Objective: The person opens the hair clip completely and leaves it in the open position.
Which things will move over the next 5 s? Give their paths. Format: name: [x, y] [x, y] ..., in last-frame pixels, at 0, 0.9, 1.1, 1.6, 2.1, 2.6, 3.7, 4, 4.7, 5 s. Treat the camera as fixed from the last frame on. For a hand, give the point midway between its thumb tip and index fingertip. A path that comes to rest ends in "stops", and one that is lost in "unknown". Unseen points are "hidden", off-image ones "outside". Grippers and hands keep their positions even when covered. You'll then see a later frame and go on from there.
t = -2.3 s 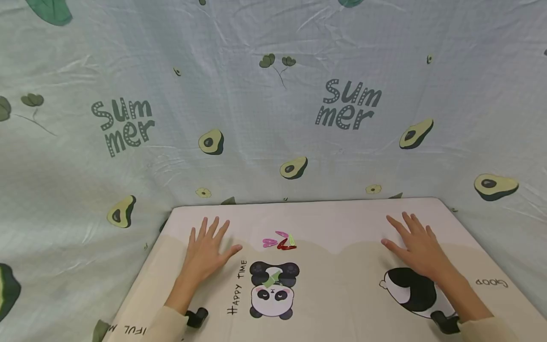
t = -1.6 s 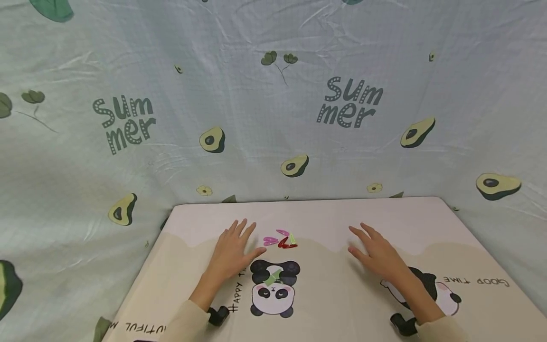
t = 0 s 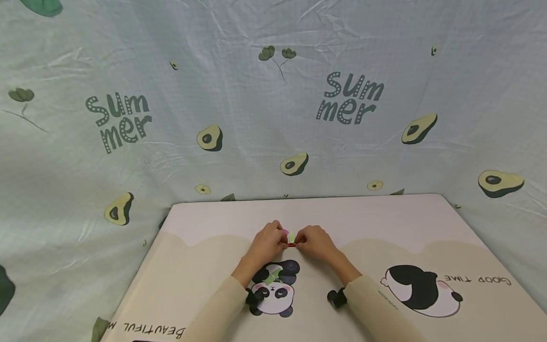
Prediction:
red snap hair clip: [291, 245] [292, 243] [295, 240] [297, 239] [303, 235] [306, 229] stops
left hand: [283, 245] [285, 243] [287, 241] [289, 240] [295, 235] [299, 230] stops
right hand: [293, 244] [295, 243] [296, 241] [300, 239] [306, 235] stops

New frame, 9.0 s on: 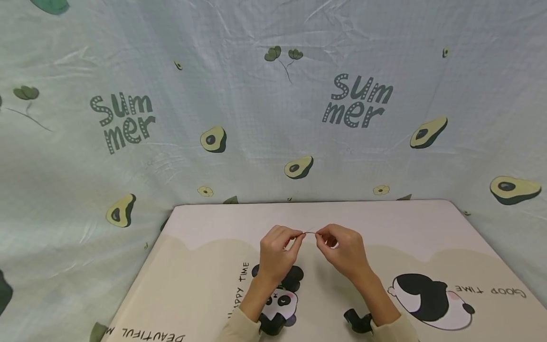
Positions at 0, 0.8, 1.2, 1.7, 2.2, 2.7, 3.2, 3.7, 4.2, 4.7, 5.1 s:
red snap hair clip: [310, 232] [312, 224] [316, 222] [316, 225] [316, 228] [316, 227] hidden hidden hidden hidden hidden
left hand: [300, 235] [301, 226] [306, 223] [305, 226] [305, 226] [305, 224] [291, 221] [290, 242] [292, 249] [288, 247] [287, 244]
right hand: [314, 237] [318, 229] [322, 224] [320, 227] [323, 231] [322, 229] [304, 224] [294, 235] stops

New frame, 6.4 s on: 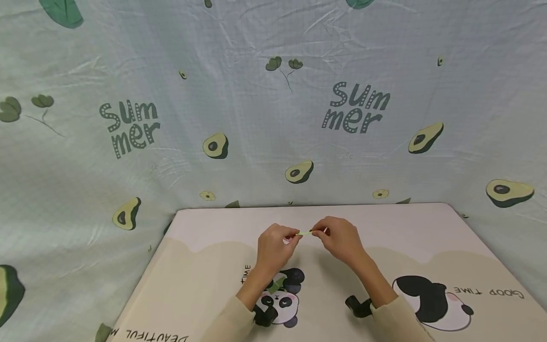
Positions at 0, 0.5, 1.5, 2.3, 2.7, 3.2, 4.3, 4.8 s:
light green snap hair clip: [304, 232] [310, 231] [313, 237] stops
right hand: [309, 233] [316, 234] [318, 241] stops

